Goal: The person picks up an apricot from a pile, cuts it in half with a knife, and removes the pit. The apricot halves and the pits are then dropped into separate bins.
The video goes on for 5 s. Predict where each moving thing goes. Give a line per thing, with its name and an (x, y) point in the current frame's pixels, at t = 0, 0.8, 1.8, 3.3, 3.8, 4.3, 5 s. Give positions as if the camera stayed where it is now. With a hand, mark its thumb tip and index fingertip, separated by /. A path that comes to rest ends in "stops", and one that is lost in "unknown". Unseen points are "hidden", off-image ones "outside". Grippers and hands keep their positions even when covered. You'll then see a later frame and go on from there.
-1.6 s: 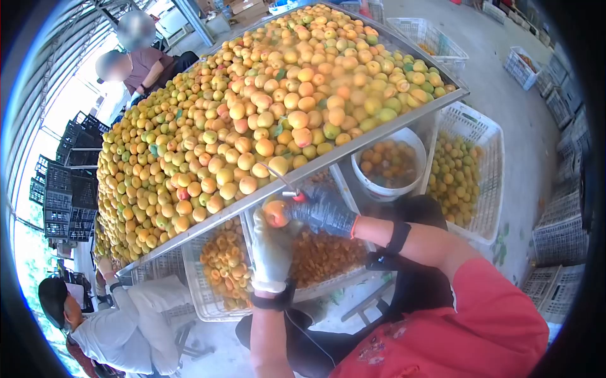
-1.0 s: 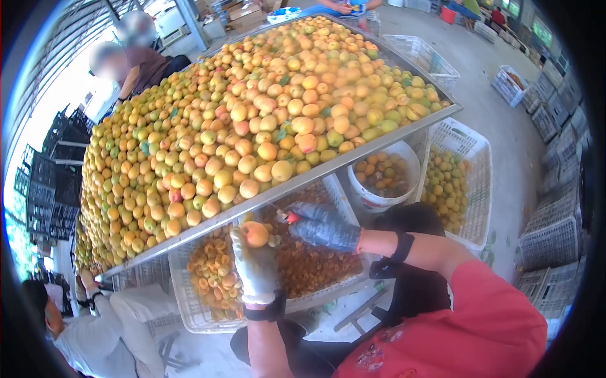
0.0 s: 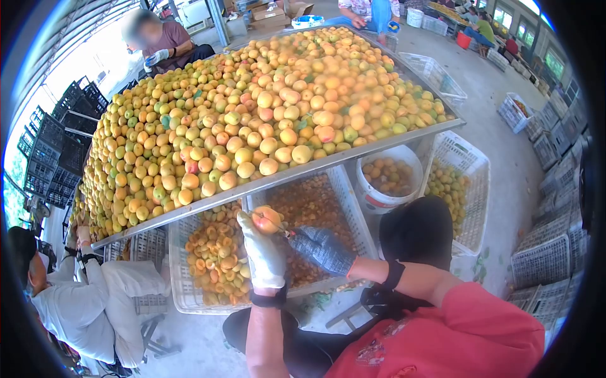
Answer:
curved knife with red handle: (287, 232) (274, 222) (288, 237) (274, 206) (313, 163) (312, 172) (304, 172)
red-blushed orange apricot: (266, 219) (255, 210) (243, 208) (271, 233) (279, 236) (285, 238) (292, 242)
left hand: (239, 216)/(264, 208) (231, 214)/(252, 194) (225, 216)/(252, 201) (258, 231)/(270, 220) (267, 227)/(282, 216) (269, 226)/(287, 221) (298, 234)/(286, 214)
right hand: (292, 238)/(292, 239) (281, 230)/(281, 225) (295, 248)/(296, 235) (275, 226)/(268, 223) (294, 173)/(293, 186) (290, 177)/(293, 190) (282, 179)/(283, 190)

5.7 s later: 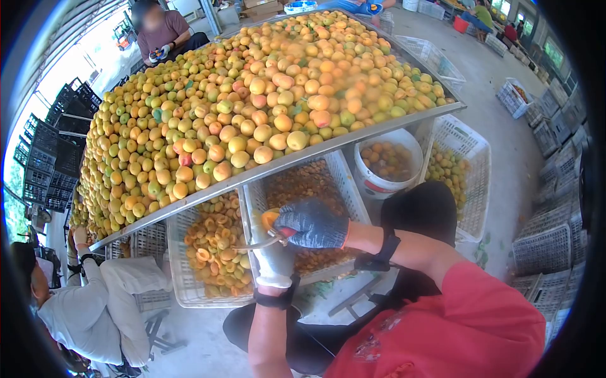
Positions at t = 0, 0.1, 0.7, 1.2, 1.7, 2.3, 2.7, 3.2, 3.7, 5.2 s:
curved knife with red handle: (276, 237) (278, 233) (300, 200) (303, 194) (296, 207) (291, 211) (288, 202) (283, 162) (274, 211) hidden
orange apricot: hidden hidden hidden hidden (202, 140) (195, 152) (212, 139) (271, 171) (243, 199) hidden
left hand: (257, 218)/(275, 209) (264, 221)/(276, 213) (208, 173)/(197, 168) (221, 156)/(207, 146) (197, 143)/(196, 132) (182, 153)/(194, 146) (212, 140)/(207, 135) (257, 171)/(273, 165) (230, 205)/(235, 185) (96, 233)/(95, 227)
right hand: (283, 234)/(280, 223) (283, 235)/(283, 226) (307, 206)/(313, 199) (310, 198)/(315, 192) (303, 210)/(304, 201) (298, 212)/(303, 206) (295, 208)/(299, 202) (282, 180)/(281, 159) (279, 222)/(278, 216) (308, 207)/(311, 207)

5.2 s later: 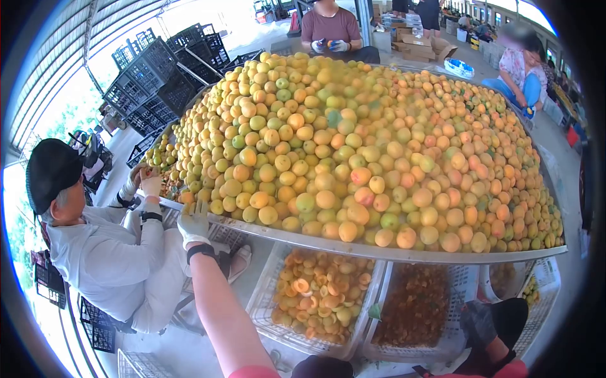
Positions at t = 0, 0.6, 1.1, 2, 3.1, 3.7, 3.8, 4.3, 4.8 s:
curved knife with red handle: hidden (492, 274) (517, 263) (481, 319) (467, 320) (455, 318) (455, 319) (466, 321) (451, 313)
orange apricot: hidden hidden hidden (468, 303) (465, 310) (450, 307) (455, 308) (473, 319) (452, 306)
left hand: (188, 203)/(188, 195) (364, 236)/(357, 220) (459, 202)/(451, 184) (463, 299)/(475, 292) (466, 321)/(467, 296) (441, 303)/(455, 295) (445, 306)/(457, 297) (468, 320)/(475, 317) (444, 304)/(457, 293)
right hand: (465, 311)/(462, 309) (498, 284)/(492, 280) (521, 274)/(512, 270) (482, 331)/(483, 317) (473, 328)/(463, 324) (457, 329)/(449, 324) (460, 328)/(452, 324) (469, 331)/(459, 327) (454, 326)/(450, 319)

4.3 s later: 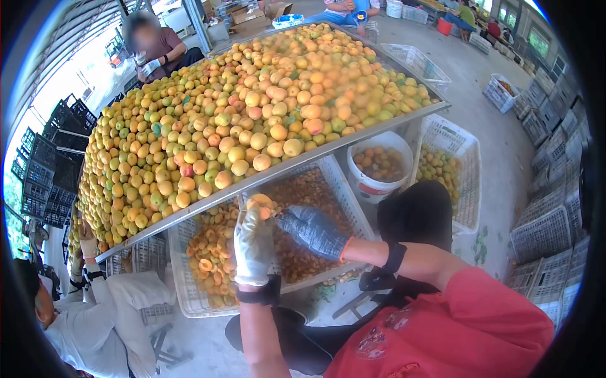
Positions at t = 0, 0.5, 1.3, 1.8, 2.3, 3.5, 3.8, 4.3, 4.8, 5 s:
curved knife with red handle: (276, 213) (265, 214) (280, 196) (283, 172) (279, 200) (220, 199) (258, 175) (282, 169) (296, 169) (307, 155)
orange apricot: (260, 205) (249, 206) (257, 216) (262, 223) (226, 246) (217, 261) (250, 247) (263, 239) (269, 228) (273, 232)
brown apricot pit: hidden hidden hidden (262, 224) (226, 245) (218, 261) (251, 245) (264, 237) (283, 217) (289, 210)
left hand: (250, 207)/(264, 203) (231, 207)/(250, 194) (273, 214)/(272, 207) (244, 222)/(266, 212) (198, 241)/(230, 228) (192, 258)/(212, 242) (230, 238)/(244, 228) (249, 227)/(260, 223) (261, 220)/(270, 221) (260, 221)/(268, 215)
right hand: (279, 219)/(282, 221) (273, 222)/(277, 220) (276, 207)/(276, 198) (278, 214)/(275, 188) (279, 203)/(272, 210) (216, 208)/(217, 209) (242, 186)/(243, 199) (260, 177)/(264, 189) (282, 168)/(286, 186) (291, 158)/(297, 175)

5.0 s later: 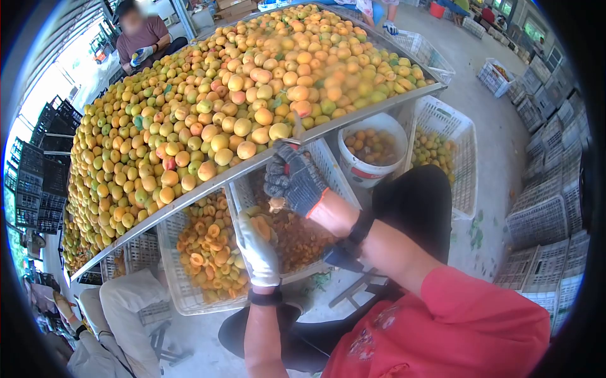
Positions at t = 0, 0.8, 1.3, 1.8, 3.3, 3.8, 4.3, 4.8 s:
curved knife with red handle: (294, 141) (308, 208) (311, 190) (261, 211) hidden (238, 210) stops
orange apricot: (260, 228) (184, 230) hidden hidden hidden hidden hidden hidden
yellow apricot: (188, 181) (188, 181) (189, 161) (221, 198) hidden (214, 204) (224, 209) (217, 214)
left hand: (244, 217)/(254, 209) (190, 226)/(179, 224) (190, 167)/(184, 155) (210, 210)/(219, 185) unknown
right hand: (276, 145)/(284, 163) (309, 222)/(313, 209) (317, 201)/(316, 195) (280, 220)/(273, 209) unknown

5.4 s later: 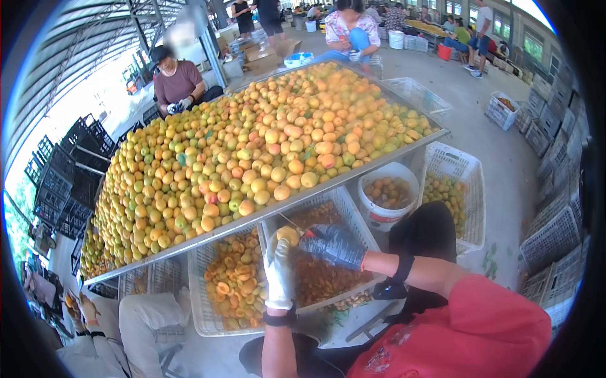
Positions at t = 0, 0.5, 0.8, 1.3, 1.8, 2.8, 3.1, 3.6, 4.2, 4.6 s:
curved knife with red handle: (303, 232) (288, 224) (277, 236) (263, 247) (277, 192) (307, 193) (309, 194) (319, 196) (316, 185) (310, 186)
yellow apricot: (287, 236) (269, 246) (259, 252) (241, 262) (270, 258) hidden hidden (288, 252) hidden hidden
orange apricot: hidden hidden hidden hidden hidden hidden hidden hidden (212, 195) (207, 169)
left hand: (282, 239)/(287, 232) (285, 243)/(286, 238) (275, 247)/(285, 242) (223, 256)/(248, 247) (255, 250)/(270, 250) (282, 240)/(291, 246) (293, 249)/(295, 253) (282, 241)/(291, 250) (216, 196)/(204, 190) (203, 175)/(200, 167)
right hand: (302, 241)/(305, 242) (285, 233)/(293, 236) (277, 242)/(286, 236) (262, 251)/(270, 258) (264, 201)/(263, 211) (294, 197)/(298, 213) (300, 201)/(303, 210) (316, 209)/(324, 210) (312, 194)/(313, 194) (306, 196)/(310, 197)

